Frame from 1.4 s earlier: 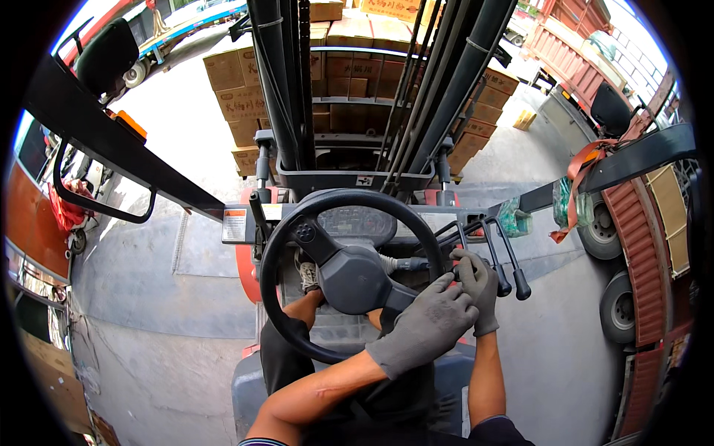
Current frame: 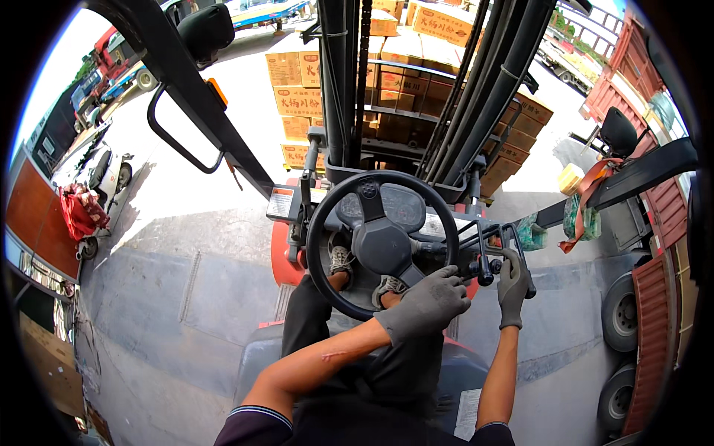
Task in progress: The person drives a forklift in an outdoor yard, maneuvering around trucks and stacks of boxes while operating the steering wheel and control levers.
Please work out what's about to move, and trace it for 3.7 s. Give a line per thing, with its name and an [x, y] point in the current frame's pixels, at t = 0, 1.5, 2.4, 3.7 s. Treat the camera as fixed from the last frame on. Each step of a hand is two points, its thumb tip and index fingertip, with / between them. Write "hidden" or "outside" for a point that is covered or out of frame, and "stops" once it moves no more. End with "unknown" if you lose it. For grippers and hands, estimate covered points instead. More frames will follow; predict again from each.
left hand: [451, 309]/[457, 306] [336, 192]/[358, 182] [328, 196]/[347, 187] [328, 208]/[350, 196]

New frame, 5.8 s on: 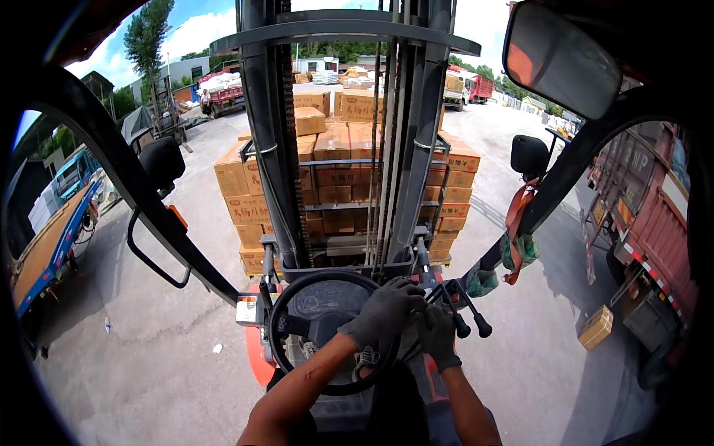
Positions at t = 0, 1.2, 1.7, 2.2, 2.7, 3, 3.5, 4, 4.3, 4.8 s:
black steering wheel: [334, 332] [359, 315] [371, 302] [399, 309] [387, 306] [373, 311] [369, 313] [371, 312] [395, 305] [387, 308]
left hand: [411, 315]/[424, 307] [434, 297]/[433, 295] [438, 293]/[437, 288] [449, 301]/[452, 299] [463, 293]/[469, 290] [451, 302]/[458, 295] [447, 303]/[455, 297] [448, 302]/[456, 296] [438, 298]/[441, 296] [386, 264]/[387, 262]
right hand: [420, 317]/[421, 310] [439, 299]/[438, 294] [442, 293]/[442, 288] [451, 298]/[450, 293] [458, 295]/[457, 287] [452, 299]/[451, 296] [448, 297]/[446, 296] [446, 298]/[447, 294] [438, 299]/[438, 297] [433, 298]/[433, 298]

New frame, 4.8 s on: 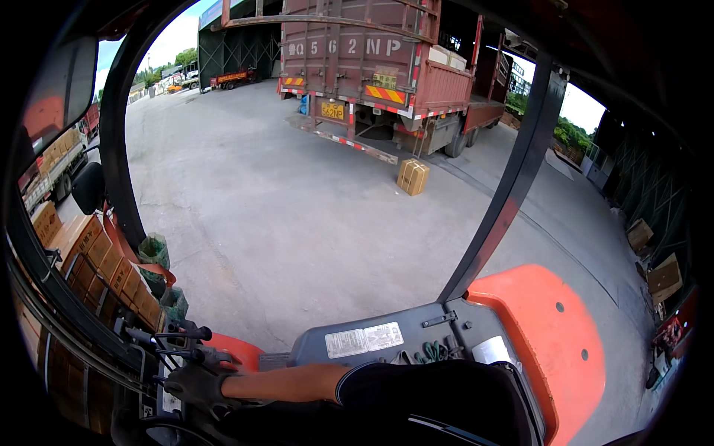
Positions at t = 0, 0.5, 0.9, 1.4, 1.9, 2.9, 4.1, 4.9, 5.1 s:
black steering wheel: [178, 437] outside outside outside outside [168, 443] [169, 444] outside outside
left hand: [132, 419]/[130, 415] outside unknown
right hand: [174, 391]/[174, 388] [180, 399]/[181, 396] [186, 417]/[187, 415] [173, 400]/[173, 397] [159, 378]/[160, 376] [162, 365]/[158, 366] [162, 368]/[158, 368] [162, 384]/[162, 381] [163, 381]/[164, 378]

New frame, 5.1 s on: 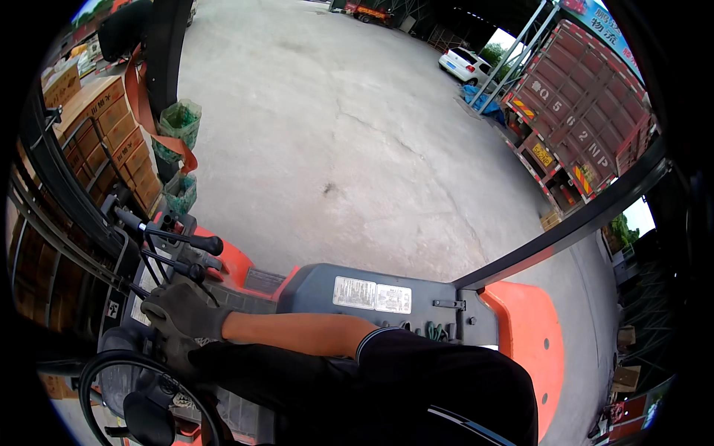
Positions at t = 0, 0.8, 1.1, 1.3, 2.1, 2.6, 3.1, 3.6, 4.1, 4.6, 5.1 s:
black steering wheel: [148, 416] [153, 402] [152, 392] [154, 404] [148, 427] [150, 422] [155, 422] [154, 416] [153, 424] [152, 431] [148, 432]
left hand: outside [232, 374]/[223, 363] [144, 301]/[142, 292] [87, 347]/[82, 335] [110, 444]/[95, 424] [84, 406]/[78, 384] [106, 349]/[106, 332] [144, 338]/[145, 320] [117, 345]/[116, 322] [95, 419]/[84, 398] outside/[106, 437]
right hand: [154, 318]/[155, 312] [165, 279]/[161, 278] [168, 275]/[160, 267] [166, 276]/[159, 272] [167, 303]/[160, 302] [157, 310]/[151, 308] [161, 309]/[156, 306] stops

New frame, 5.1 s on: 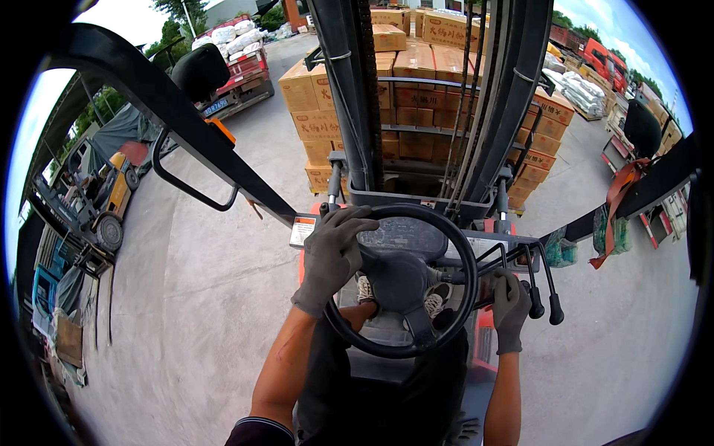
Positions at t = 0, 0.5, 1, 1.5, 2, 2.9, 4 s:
black steering wheel: [398, 281] [396, 279] [395, 278] [393, 280] [388, 280] [414, 283] [455, 286]
left hand: [348, 233]/[371, 223] [347, 232]/[369, 218] [342, 228]/[365, 214] [335, 221]/[352, 213] [336, 218]/[352, 209] [402, 197]/[423, 194] [516, 267]/[530, 262]
right hand: [501, 280]/[499, 274] [499, 283]/[497, 275] [498, 280]/[497, 272] [490, 280]/[492, 271] [490, 278]/[492, 270] [494, 275]/[496, 267] [518, 272]/[517, 268]

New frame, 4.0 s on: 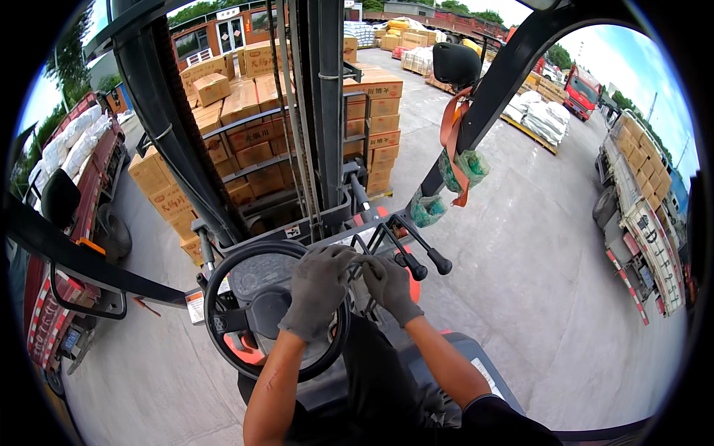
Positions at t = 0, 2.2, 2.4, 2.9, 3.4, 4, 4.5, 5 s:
black steering wheel: [276, 313] [267, 319] [268, 319] [271, 321] [279, 322] [275, 322] [276, 325] [288, 324]
left hand: [338, 268]/[355, 256] [346, 295]/[360, 281] [347, 299]/[364, 287] [350, 312]/[368, 299] [320, 373]/[333, 361] [241, 363]/[247, 352] [251, 367]/[252, 354] [259, 364]/[263, 355]

